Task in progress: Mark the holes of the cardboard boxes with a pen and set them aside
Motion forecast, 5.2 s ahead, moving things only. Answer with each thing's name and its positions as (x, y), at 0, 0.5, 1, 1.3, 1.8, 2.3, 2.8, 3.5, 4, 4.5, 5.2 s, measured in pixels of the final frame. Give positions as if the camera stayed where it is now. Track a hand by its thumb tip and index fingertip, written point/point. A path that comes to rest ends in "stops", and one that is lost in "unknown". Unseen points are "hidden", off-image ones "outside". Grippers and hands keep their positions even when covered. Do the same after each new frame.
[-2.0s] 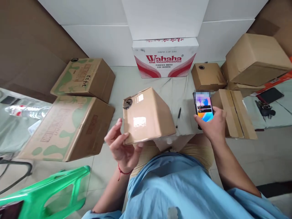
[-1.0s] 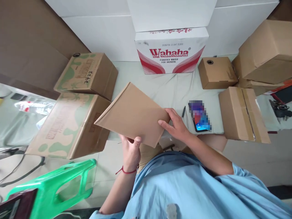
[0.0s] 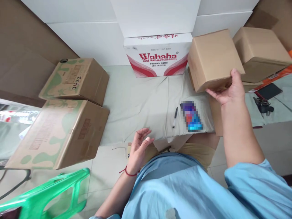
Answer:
plain brown cardboard box: (214, 61) (212, 63) (209, 69) (210, 63) (210, 65) (208, 63) (213, 61) stops
green-printed coconut cardboard box: (62, 134) (62, 134) (62, 134) (62, 134) (62, 134) (62, 134) (62, 134) (62, 134) (64, 129) (132, 114) (135, 114)
left hand: (149, 136)/(147, 131) (147, 134)/(144, 130) (152, 134)/(149, 132) (152, 134)/(152, 133) (156, 116)/(158, 118) (213, 90)/(201, 73) (207, 80)/(198, 69) unknown
right hand: (232, 70)/(225, 73) (235, 73)/(220, 81) (216, 85)/(203, 85) (208, 86)/(203, 84) (206, 89)/(203, 92) unknown

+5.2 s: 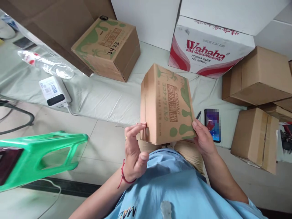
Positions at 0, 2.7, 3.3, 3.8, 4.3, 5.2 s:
green-printed coconut cardboard box: (167, 105) (156, 114) (177, 79) (185, 81) (205, 112) (169, 117)
left hand: (147, 150)/(145, 125) (135, 126)/(138, 127) (156, 95)/(148, 105) (168, 120)/(164, 101) (187, 170)/(183, 128) (141, 145)/(145, 128)
right hand: (192, 121)/(184, 117) (181, 148)/(188, 126) (192, 119)/(190, 106) (211, 87)/(209, 67) (212, 149)/(215, 126) (190, 154)/(188, 133)

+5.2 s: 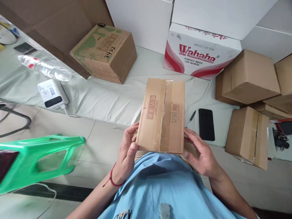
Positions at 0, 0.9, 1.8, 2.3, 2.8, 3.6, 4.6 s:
black-capped pen: (191, 118) (195, 117) (291, 111) (241, 95) (233, 88) (215, 76) (209, 77)
green-printed coconut cardboard box: (162, 116) (166, 125) (205, 124) (195, 120) (195, 119) (195, 122) (195, 123)
left hand: (134, 142)/(140, 127) (151, 152)/(147, 127) (155, 162)/(149, 141) (167, 151)/(160, 128) (207, 160)/(203, 149) (200, 159)/(198, 152) (199, 158)/(199, 149)
right hand: (183, 151)/(181, 131) (189, 120)/(190, 117) (268, 114)/(248, 117) (229, 107)/(239, 86) unknown

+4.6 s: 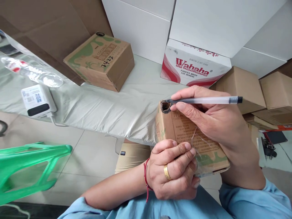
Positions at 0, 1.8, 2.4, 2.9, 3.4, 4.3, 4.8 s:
smartphone: (209, 144) (209, 144) (209, 144) (209, 144) (209, 144) (205, 127) (228, 128)
black-capped pen: (205, 100) hidden (238, 115) (219, 108) (218, 119) (217, 133) (217, 133)
green-printed coconut cardboard box: (192, 139) (192, 137) (200, 107) (195, 91) (193, 90) (198, 89) (199, 90)
left hand: (196, 179)/(196, 167) (191, 183)/(197, 170) (186, 137)/(179, 97) (181, 116)/(197, 114) (176, 112)/(190, 107) (183, 115)/(198, 111) (185, 116)/(201, 110)

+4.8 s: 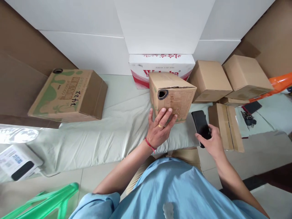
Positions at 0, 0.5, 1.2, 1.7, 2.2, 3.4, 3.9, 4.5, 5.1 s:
smartphone: (201, 127) hidden (206, 122) (183, 131) (177, 134) hidden hidden (197, 134) (197, 134)
black-capped pen: (204, 123) (204, 123) (204, 123) (204, 123) (204, 123) hidden hidden (273, 142) (264, 141)
green-printed coconut cardboard box: (172, 96) (173, 90) (166, 97) (158, 103) (156, 101) (185, 135) (188, 124) (207, 126) (212, 125)
left hand: (168, 122)/(178, 115) (169, 125)/(173, 116) (163, 124)/(165, 112) (161, 136)/(139, 122) (161, 129)/(133, 117) (147, 120)/(152, 116) (172, 102)/(176, 103) (201, 105)/(198, 109) (203, 118)/(191, 113)
right hand: (196, 133)/(206, 125) (161, 129)/(183, 112) (184, 126)/(206, 115) (180, 139)/(187, 129) (176, 134)/(180, 125) unknown

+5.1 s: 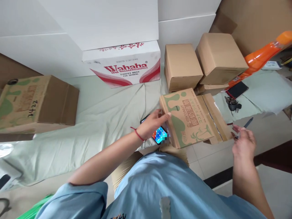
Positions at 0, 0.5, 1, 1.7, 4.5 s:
smartphone: (158, 133) (158, 133) (158, 133) (153, 130) (55, 159)
black-capped pen: (244, 127) (243, 131) (256, 133) hidden (70, 146)
green-printed coconut cardboard box: (186, 117) (197, 114) (194, 110) stops
green-printed coconut box marked 2422: (36, 103) (36, 103) (36, 103) (36, 103) (128, 120)
left hand: (172, 112)/(166, 107) (186, 122)/(177, 106) (184, 140)/(183, 123) (117, 147)/(121, 152) (111, 165)/(96, 154)
right hand: (239, 129)/(240, 131) (238, 132)/(237, 137) (255, 133)/(253, 141) (157, 138)/(166, 134) (151, 128)/(146, 121)

